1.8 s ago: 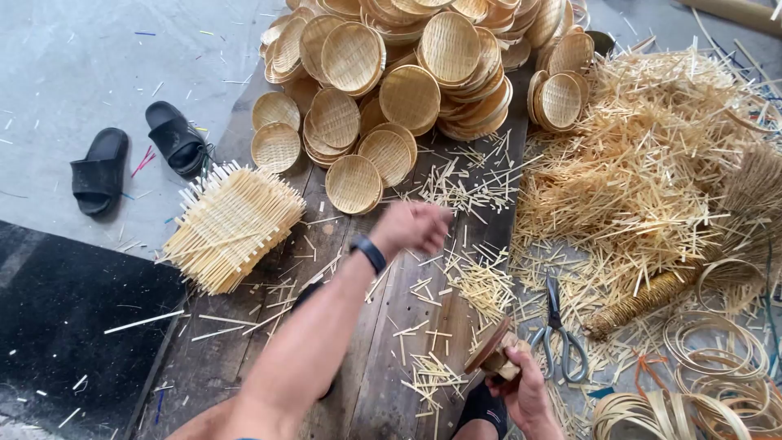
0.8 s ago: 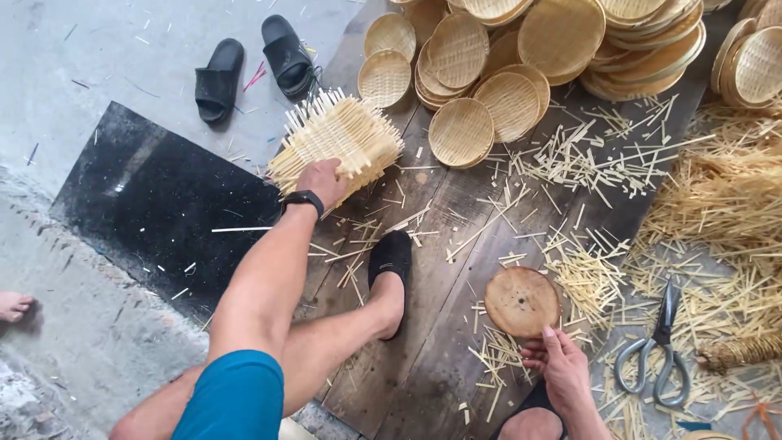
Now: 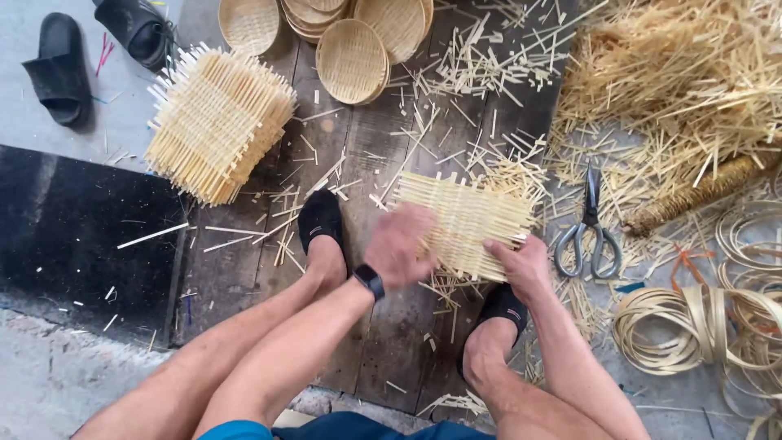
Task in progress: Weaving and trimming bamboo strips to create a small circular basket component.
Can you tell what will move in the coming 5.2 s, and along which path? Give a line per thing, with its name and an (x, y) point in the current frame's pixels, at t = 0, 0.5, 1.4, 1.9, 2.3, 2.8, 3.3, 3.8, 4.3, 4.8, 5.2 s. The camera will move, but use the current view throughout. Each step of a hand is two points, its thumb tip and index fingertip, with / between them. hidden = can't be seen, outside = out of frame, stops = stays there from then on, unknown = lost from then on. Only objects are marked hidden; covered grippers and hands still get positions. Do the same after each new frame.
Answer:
woven bamboo mat: (464, 225) (450, 233) (452, 236) (454, 227) (461, 235) stops
thin bamboo hoop: hidden hidden hidden hidden hidden outside (550, 252) (506, 309) (516, 237) (515, 266) (478, 231)
left hand: (430, 244)/(433, 215) (414, 226)/(400, 205) (411, 234)/(408, 222) (403, 224)/(381, 200) (387, 200)/(358, 174) (425, 168)/(396, 141) (505, 220)/(520, 230) (517, 203)/(505, 262) (468, 182)/(478, 204) (496, 203)/(482, 220) (440, 211)/(438, 212)
right hand: (485, 245)/(488, 232) (481, 247)/(488, 237) (476, 248)/(483, 240) (652, 290)/(661, 295) (662, 345)/(662, 340) outside (626, 257)/(599, 243) (515, 265)/(509, 253) (601, 227)/(562, 231) (559, 219)/(567, 259) (513, 238)/(516, 234)

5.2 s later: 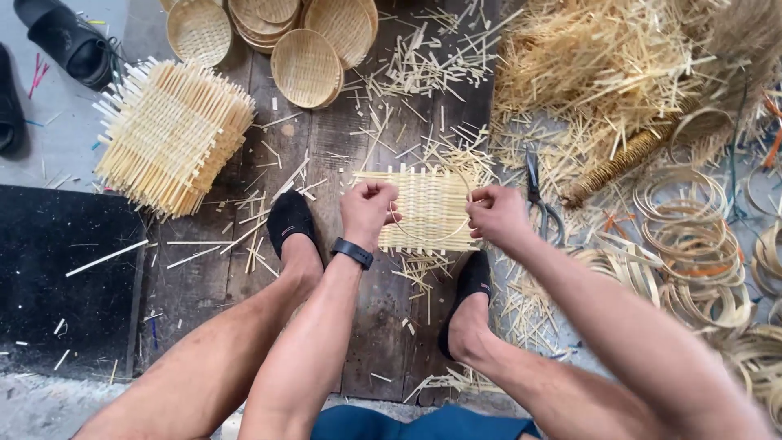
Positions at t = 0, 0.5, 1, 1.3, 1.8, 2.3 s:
woven bamboo mat: (424, 210) (424, 210) (424, 210) (424, 210) (419, 226) (428, 225)
thin bamboo hoop: (431, 204) (419, 215) (418, 216) (420, 223) (422, 228) (428, 227)
left hand: (393, 188)/(391, 190) (385, 208)/(382, 203) (385, 214)/(380, 207) (386, 220)/(381, 213) (398, 200)/(394, 198) (421, 182)/(423, 184)
right hand: (465, 208)/(466, 204) (453, 215)/(458, 210) (452, 217)/(459, 213) (453, 226)/(460, 221) (449, 228)/(457, 229) (412, 260)/(415, 270)

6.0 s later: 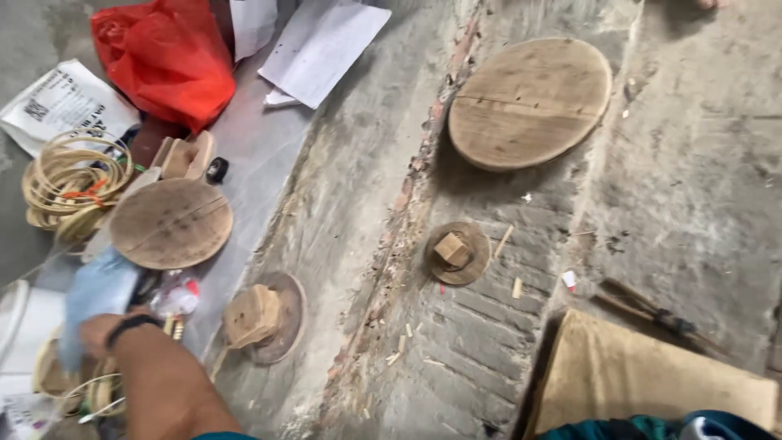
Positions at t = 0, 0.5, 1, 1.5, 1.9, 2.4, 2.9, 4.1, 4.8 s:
light blue plastic bag: (98, 293) (127, 47) (413, 32) (413, 32) hidden hidden hidden hidden hidden
left hand: (99, 295)/(99, 299) outside (460, 100)/(455, 86) (626, 291)/(650, 271) outside outside outside outside outside

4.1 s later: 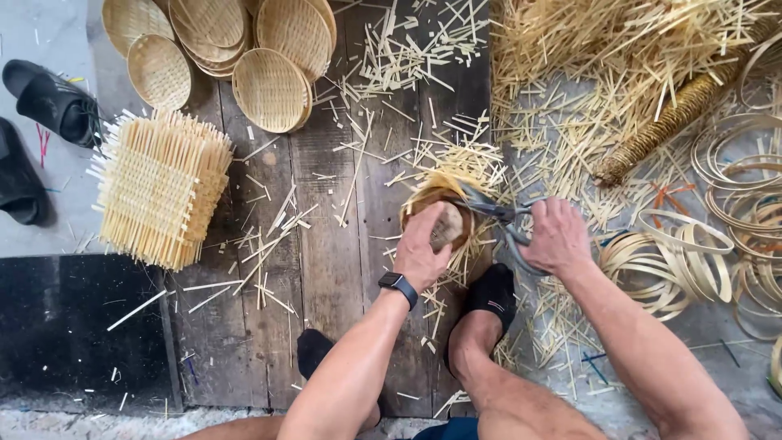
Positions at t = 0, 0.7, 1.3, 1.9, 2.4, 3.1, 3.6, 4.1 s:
woven bamboo mat: (434, 187) (434, 191) (444, 205) (441, 194) (441, 196) (437, 200) (433, 196) (431, 193)
left hand: (448, 244)/(438, 202) (446, 250)/(451, 210) (446, 255)/(461, 237) (451, 243)/(423, 195) (448, 247)/(439, 196) (456, 244)/(424, 200) (451, 250)/(430, 201) (436, 253)/(444, 205)
right hand: (513, 231)/(539, 214) (526, 227)/(545, 216) (509, 225)/(531, 208) (525, 244)/(544, 217) (530, 228)/(546, 219) (503, 231)/(529, 210) (509, 223)/(534, 214) (519, 221)/(533, 217)

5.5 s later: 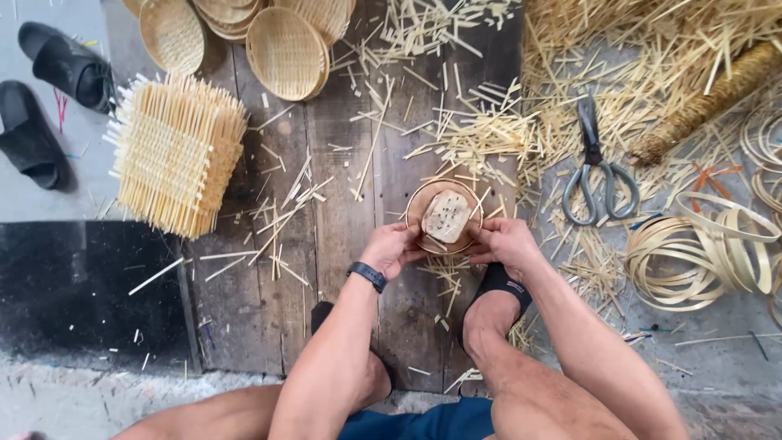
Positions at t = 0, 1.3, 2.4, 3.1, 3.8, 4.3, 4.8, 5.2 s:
round wooden mold with block handle: (445, 216) (452, 259) (443, 238) (401, 229) (401, 229) (401, 229) (401, 229) hidden
woven bamboo mat: (445, 186) (453, 217) (271, 65) stops
woven bamboo mat: (174, 153) (174, 153) (174, 153) (147, 174) (170, 176) (207, 190) (171, 183) (409, 223)
left hand: (415, 221)/(421, 221) (442, 222)/(451, 210) (427, 221)/(434, 223) (158, 203)/(162, 207) (229, 217)/(197, 200) (190, 233)/(182, 235) (95, 221)/(93, 213) (356, 206)/(342, 186)
right hand: (471, 230)/(470, 237) (466, 240)/(458, 246) (480, 232)/(457, 227) (462, 238)/(457, 245) (471, 235)/(462, 238) (475, 231)/(465, 234) (479, 223)/(467, 221) (446, 235)/(448, 222)

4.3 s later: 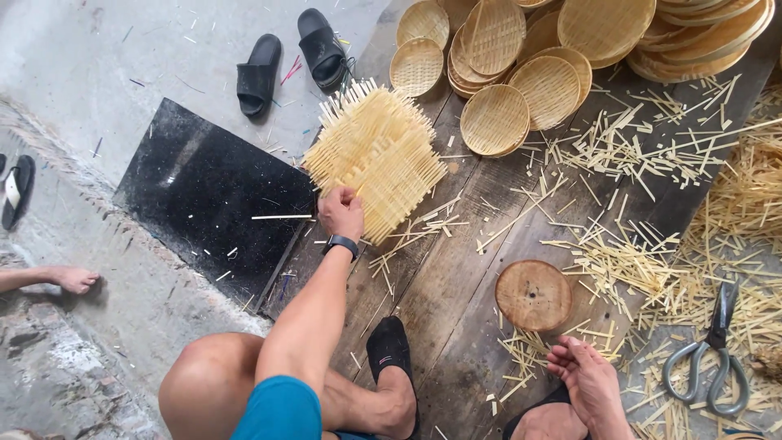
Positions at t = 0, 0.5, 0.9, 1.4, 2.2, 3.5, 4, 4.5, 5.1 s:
woven bamboo mat: (385, 177) (409, 158) (543, 297) (537, 293) (528, 290) (575, 284) stops
thin bamboo hoop: hidden hidden hidden hidden hidden (582, 374) (584, 375) (563, 312) (598, 326)
left hand: (358, 197)/(352, 195) (363, 150)/(367, 145) (509, 257)/(508, 235) (499, 284)/(490, 264) (497, 321)/(495, 319) (590, 280)/(596, 324) (569, 268)/(566, 321) (545, 255)/(558, 274) (581, 265)/(565, 280)
right hand: (577, 342)/(562, 340) (600, 335)/(584, 327) (566, 326)/(567, 318) (561, 321)/(564, 315) (593, 329)/(604, 329) (602, 334)/(606, 324) (592, 324)/(586, 305) (589, 358)/(596, 351) (647, 302)/(671, 342)

